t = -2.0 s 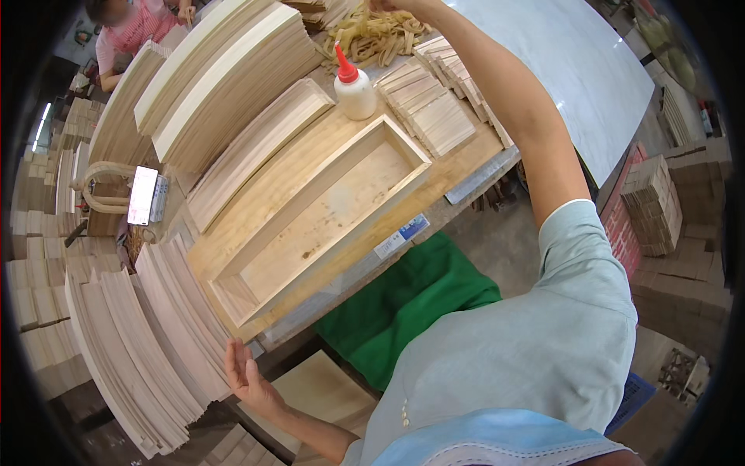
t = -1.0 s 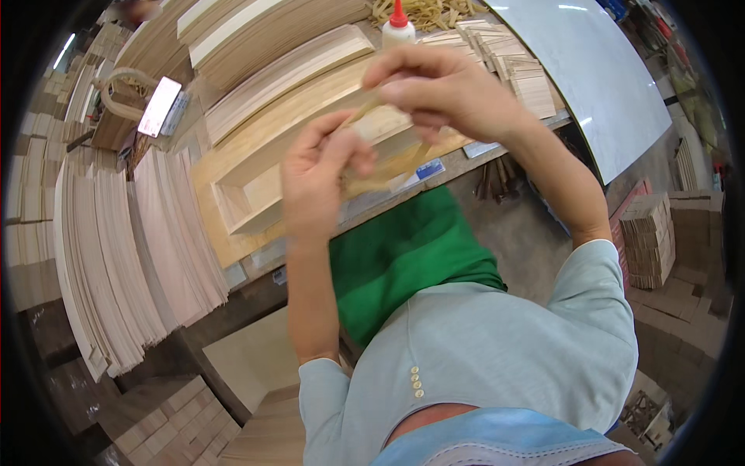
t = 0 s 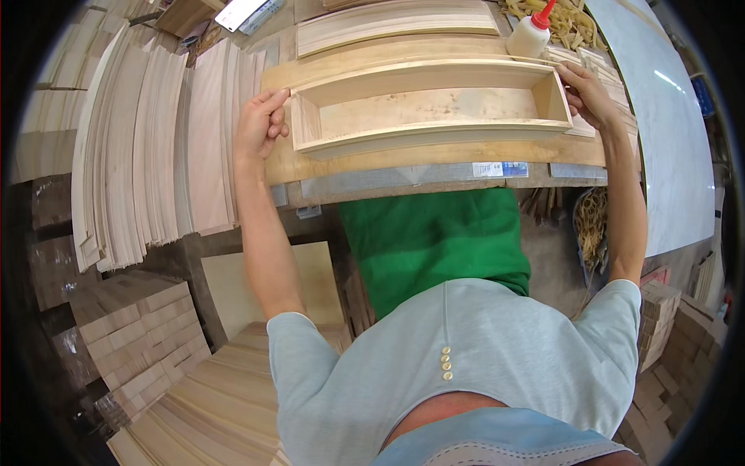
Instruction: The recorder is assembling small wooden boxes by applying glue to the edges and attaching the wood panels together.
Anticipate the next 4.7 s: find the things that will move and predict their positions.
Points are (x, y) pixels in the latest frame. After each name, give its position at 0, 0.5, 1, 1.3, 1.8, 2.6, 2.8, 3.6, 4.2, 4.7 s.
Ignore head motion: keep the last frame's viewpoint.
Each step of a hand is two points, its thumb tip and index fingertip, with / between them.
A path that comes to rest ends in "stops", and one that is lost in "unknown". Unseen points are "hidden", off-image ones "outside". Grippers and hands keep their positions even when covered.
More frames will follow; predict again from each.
long open wooden box: (431, 105) (431, 110) (440, 114) (445, 108) (453, 112) (457, 104) (438, 99) (412, 92) (430, 120) (443, 121)
tan rubber band: (431, 130) (438, 135) (438, 135) (438, 135) (438, 135) (438, 135) (438, 135) (412, 141) (431, 172) (440, 166)
left hand: (283, 92)/(291, 91) (285, 101)/(287, 98) (307, 90)/(288, 85) (442, 77)/(434, 44) (484, 71)/(473, 67) (395, 86)/(391, 70) (382, 185)/(384, 172) (441, 142)/(431, 113) (425, 232)/(426, 198) (354, 181)/(347, 95)
right hand: (558, 67)/(546, 68) (559, 72)/(544, 71) (551, 68)/(539, 71) (550, 72)/(541, 73) (538, 75)/(546, 83) (507, 114)/(503, 50) (499, 131)/(469, 63) (512, 125)/(469, 52) (513, 153)/(481, 84) (513, 155)/(480, 86)

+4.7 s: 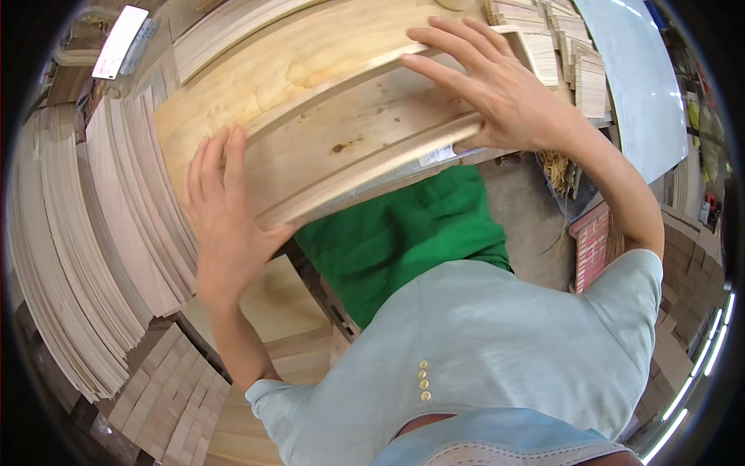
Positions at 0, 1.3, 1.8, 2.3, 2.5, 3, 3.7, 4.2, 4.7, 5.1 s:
long open wooden box: (367, 126) (389, 111) (385, 109) (358, 115) (352, 118) (350, 118) (348, 124) (343, 131) (348, 130) (350, 127)
tan rubber band: (378, 165) (392, 143) (390, 140) (376, 145) (373, 149) (372, 148) (368, 151) (363, 145) stops
left hand: (284, 217)/(237, 128) (195, 201)/(186, 174) (202, 212)/(190, 183) (216, 212)/(204, 179) (218, 214)/(204, 181) (188, 141)/(204, 133) (175, 183)/(194, 155) (211, 213)/(214, 190) (214, 211)/(208, 189) (199, 209)/(204, 186)
right hand: (466, 131)/(409, 60) (524, 57)/(506, 36) (512, 62)/(495, 44) (498, 15)/(488, 21) (498, 19)/(493, 29) (498, 18)/(495, 29) (504, 13)/(490, 22) (504, 10)/(488, 17) (501, 14)/(485, 19) (502, 8)/(486, 19)

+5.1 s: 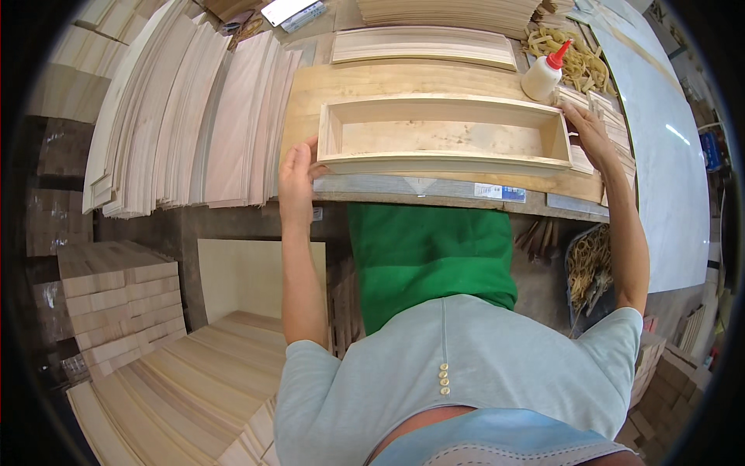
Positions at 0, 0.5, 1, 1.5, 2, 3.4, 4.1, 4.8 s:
long open wooden box: (446, 133) (446, 134) (444, 133) (449, 122) (317, 228) (278, 311) (278, 311) hidden
tan rubber band: (445, 161) (446, 160) (444, 161) (450, 139) (321, 237) hidden hidden hidden
left hand: (307, 143)/(316, 134) (328, 96)/(336, 101) (312, 139)/(324, 127) (325, 205)/(327, 192) (344, 281)/(344, 271) (333, 244)/(333, 234) (354, 57)/(327, 48) outside
right hand: (563, 104)/(552, 112) (560, 103)/(550, 113) (539, 100)/(536, 92) (539, 105)/(527, 93) (407, 173)/(402, 171) (371, 221)/(360, 218) (491, 52)/(506, 50) outside/(543, 7)

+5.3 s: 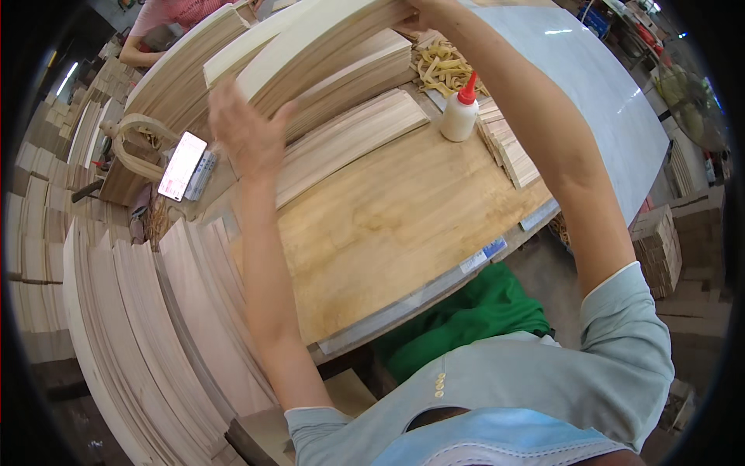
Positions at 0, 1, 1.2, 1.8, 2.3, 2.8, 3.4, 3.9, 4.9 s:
bundle of pale wood panels: (314, 47) (324, 142) (335, 139) (330, 148) stops
bundle of pinkish wood panels: (340, 79) (340, 79) (340, 79) (317, 83) (320, 86) (331, 60) (336, 34) (331, 117) (313, 134)
thin bundle of cream wood panels: hidden hidden hidden hidden hidden (368, 70) (368, 70) (341, 83) (319, 95)
left hand: (278, 104)/(225, 83) (307, 124)/(306, 134) (323, 127)/(315, 129) (256, 128)/(233, 133) (256, 126)/(238, 129) (307, 105)/(278, 66) (258, 76)/(250, 26) (286, 110)/(286, 124) (303, 117)/(284, 132)
right hand: outside (381, 85)/(396, 94) (383, 92)/(403, 87) (385, 37)/(400, 37) (380, 34)/(396, 41) (360, 8)/(368, 15) outside (379, 60)/(394, 76) (367, 70)/(377, 71)

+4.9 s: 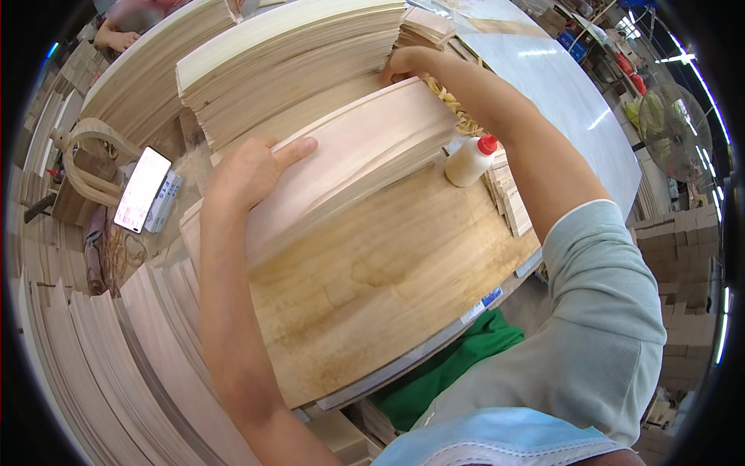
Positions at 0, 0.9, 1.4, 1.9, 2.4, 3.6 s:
thin bundle of cream wood panels: (314, 111) (292, 127) (289, 101) (257, 28) (321, 132) (310, 151)
left hand: (311, 146)/(278, 156) (217, 185)/(213, 164) (192, 173)/(195, 162) (113, 176)/(104, 169) (92, 217)/(105, 202) (233, 254)/(208, 162)
right hand: (370, 87)/(378, 89) (380, 90)/(389, 93) (380, 43)/(393, 55) outside (471, 34)/(475, 56) (416, 155)/(359, 93)

